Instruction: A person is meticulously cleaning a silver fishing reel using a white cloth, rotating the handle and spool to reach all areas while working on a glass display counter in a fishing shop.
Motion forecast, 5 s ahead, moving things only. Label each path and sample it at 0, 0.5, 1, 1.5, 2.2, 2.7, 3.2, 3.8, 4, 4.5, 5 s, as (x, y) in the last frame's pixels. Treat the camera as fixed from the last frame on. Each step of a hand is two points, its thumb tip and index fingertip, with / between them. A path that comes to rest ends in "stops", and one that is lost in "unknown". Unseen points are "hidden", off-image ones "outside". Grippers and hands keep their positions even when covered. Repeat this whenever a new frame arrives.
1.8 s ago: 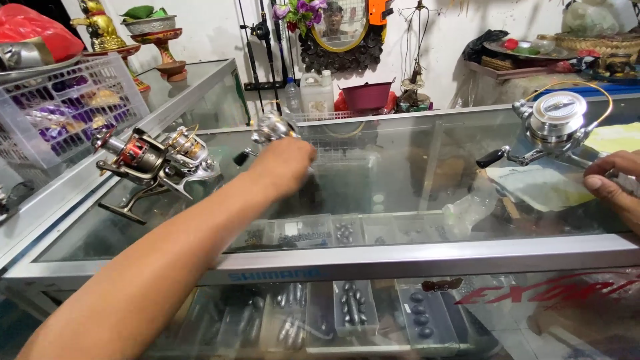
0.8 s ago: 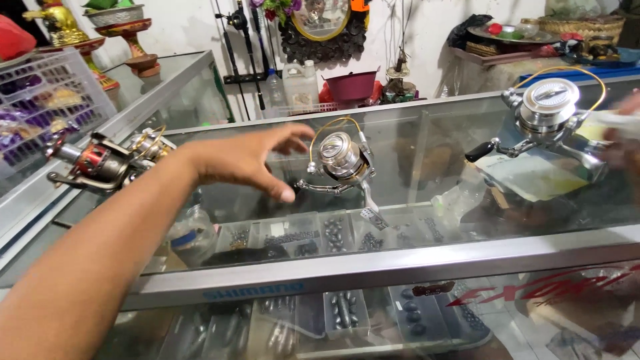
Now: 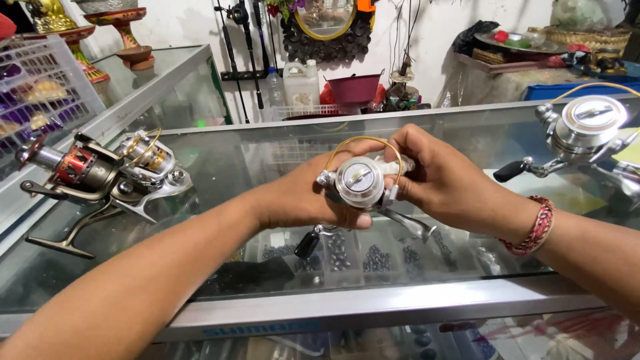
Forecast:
small silver fishing reel with gold bail: (360, 185) (362, 180) (355, 174) (357, 176) (365, 177) (357, 182) (356, 177) (364, 177) (365, 176) (368, 176) (360, 170)
crumpled white cloth: (396, 167) (429, 144) (400, 161) (399, 166) (392, 142) (340, 139) (382, 178) (354, 143) (382, 138) (425, 156) (406, 149)
left hand: (369, 226)/(392, 155) (375, 209)/(381, 170) (372, 204)/(369, 168) (370, 204)/(362, 177) (376, 208)/(372, 172) (369, 204)/(364, 185) (364, 206)/(367, 181) (365, 208)/(370, 178) (365, 204)/(374, 179) (372, 207)/(383, 169) (362, 201)/(360, 178)
right hand: (382, 179)/(390, 166) (458, 140)/(430, 147) (368, 171)/(383, 165) (377, 168)/(362, 165) (407, 150)/(385, 135) (370, 167)/(340, 157) (389, 186)/(365, 168) (355, 146)/(333, 143) (379, 145)/(371, 139) (426, 159)/(404, 154) (378, 163)/(376, 155)

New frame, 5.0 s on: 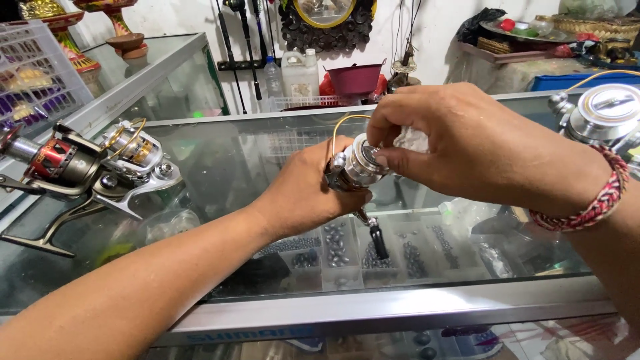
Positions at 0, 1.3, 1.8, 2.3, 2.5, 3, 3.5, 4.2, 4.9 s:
crumpled white cloth: (411, 141) hidden (461, 112) (429, 156) (422, 163) (416, 166) (403, 171) stops
left hand: (362, 197)/(360, 173) (366, 204)/(374, 167) (367, 197)/(385, 150) (376, 202)/(376, 144) (366, 193)/(384, 149) (363, 194)/(379, 146) (354, 190)/(376, 148) (365, 187)/(374, 150) (382, 196)/(357, 153)
right hand: (380, 157)/(378, 148) (403, 141)/(356, 145) (424, 117)/(412, 100) (411, 171)/(414, 155) (404, 189)/(408, 170) (396, 186)/(417, 176) (402, 184)/(401, 176) (384, 175)/(411, 147) (384, 178)/(407, 144)

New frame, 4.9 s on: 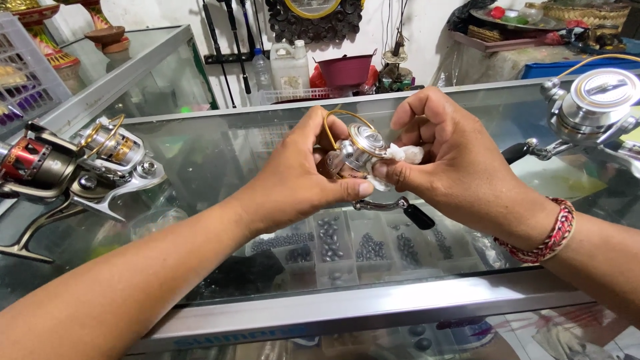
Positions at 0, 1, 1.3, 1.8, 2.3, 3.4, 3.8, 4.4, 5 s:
small silver fishing reel with gold bail: (358, 152) (353, 157) (357, 157) (353, 159) (354, 158) (360, 173) (359, 173) (360, 169) (363, 167)
crumpled white cloth: (398, 160) (397, 160) (398, 163) (393, 163) (397, 163) (438, 150) (420, 141) (437, 152) (443, 147)
left hand: (373, 188)/(346, 144) (370, 195)/(367, 158) (361, 191)/(375, 147) (377, 198)/(355, 158) (367, 193)/(370, 153) (350, 210)/(375, 147) (347, 212)/(373, 153) (362, 213)/(376, 139) (365, 211)/(374, 129)
right hand: (375, 170)/(397, 134) (372, 169)/(394, 134) (373, 172)/(393, 134) (368, 175)/(391, 131) (371, 175)/(394, 128) (390, 176)/(384, 160) (382, 143)/(368, 142) (390, 163)/(374, 156) (392, 148)/(377, 139)

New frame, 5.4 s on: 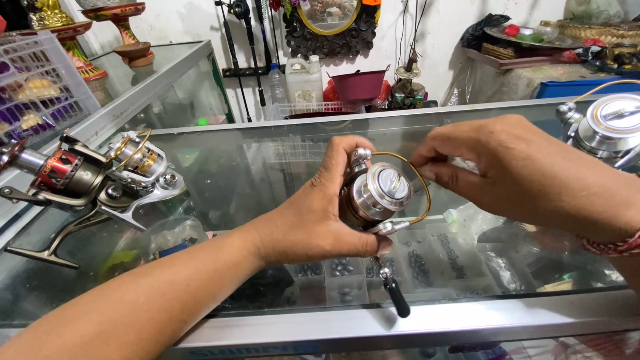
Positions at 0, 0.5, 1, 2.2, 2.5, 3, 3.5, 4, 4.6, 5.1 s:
small silver fishing reel with gold bail: (378, 194) (372, 195) (377, 196) (369, 184) (373, 193) (370, 198) stops
crumpled white cloth: (463, 164) (458, 160) (451, 154) (344, 189) (361, 210) (412, 140) (348, 177) (441, 222) (451, 183) (457, 174)
left hand: (386, 249)/(376, 159) (378, 236)/(377, 177) (384, 246)/(393, 193) (360, 223)/(356, 215) (374, 239)/(384, 201) (377, 245)/(388, 202) (380, 242)/(382, 204) (380, 248)/(395, 201) (378, 247)/(393, 203) (380, 242)/(376, 210)
right hand: (427, 173)/(418, 168) (403, 245)/(413, 230) (391, 161)/(403, 156) (345, 232)/(344, 222) (391, 253)/(372, 237) (430, 168)/(414, 157) (360, 178)/(360, 179) (456, 206)/(425, 199) (426, 145)/(389, 156) (428, 187)/(405, 209)

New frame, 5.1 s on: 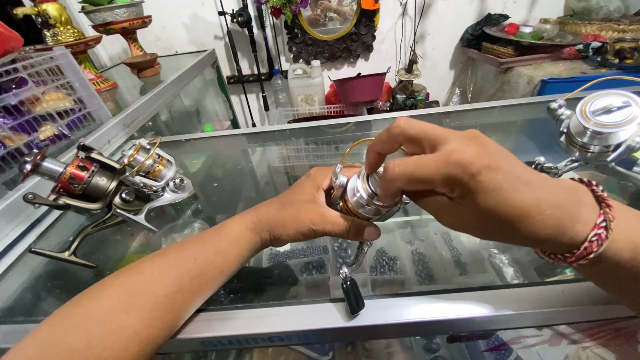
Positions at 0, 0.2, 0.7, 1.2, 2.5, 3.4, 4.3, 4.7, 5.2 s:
small silver fishing reel with gold bail: (368, 195) (372, 194) (370, 194) (372, 196) (369, 192) (349, 185) (358, 182) stops
crumpled white cloth: (446, 169) (448, 165) (469, 135) (447, 184) (464, 162) (444, 229) (461, 183) (450, 218) (449, 182)
left hand: (377, 235)/(373, 206) (378, 236)/(389, 198) (373, 238)/(385, 192) (375, 238)/(376, 199) (366, 243)/(386, 180) (336, 177)/(354, 157) (380, 206)/(363, 157) (366, 193)/(377, 154) (363, 217)/(353, 131)
right hand: (421, 183)/(399, 203) (407, 170)/(394, 170) (420, 159)/(403, 155) (406, 185)/(375, 196) (428, 179)/(403, 166) (412, 252)/(393, 248) (423, 205)/(407, 198) (448, 230)/(408, 221) (425, 195)/(431, 190)

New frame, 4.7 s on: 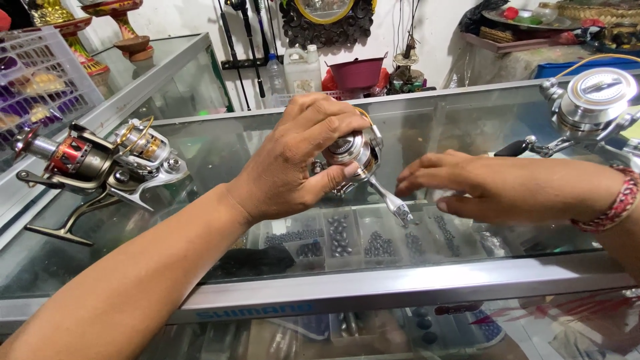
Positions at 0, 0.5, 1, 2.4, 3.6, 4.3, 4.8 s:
small silver fishing reel with gold bail: (349, 154) (347, 154) (345, 154) (355, 161) (361, 145) (366, 160) (360, 161)
crumpled white cloth: (440, 193) (440, 158) (413, 143) (408, 154) (409, 133) (427, 115) (417, 129)
left hand: (357, 165)/(367, 126) (354, 190)/(345, 107) (351, 191)/(351, 115) (363, 201)/(359, 132) (364, 180)/(340, 101) (377, 195)/(379, 152) (375, 195)/(375, 156)
right hand: (437, 204)/(399, 197) (416, 171)/(422, 166) (409, 155)/(397, 137) (393, 172)/(396, 162) (406, 143)/(393, 127) (412, 129)/(413, 97) (364, 143)/(402, 152)

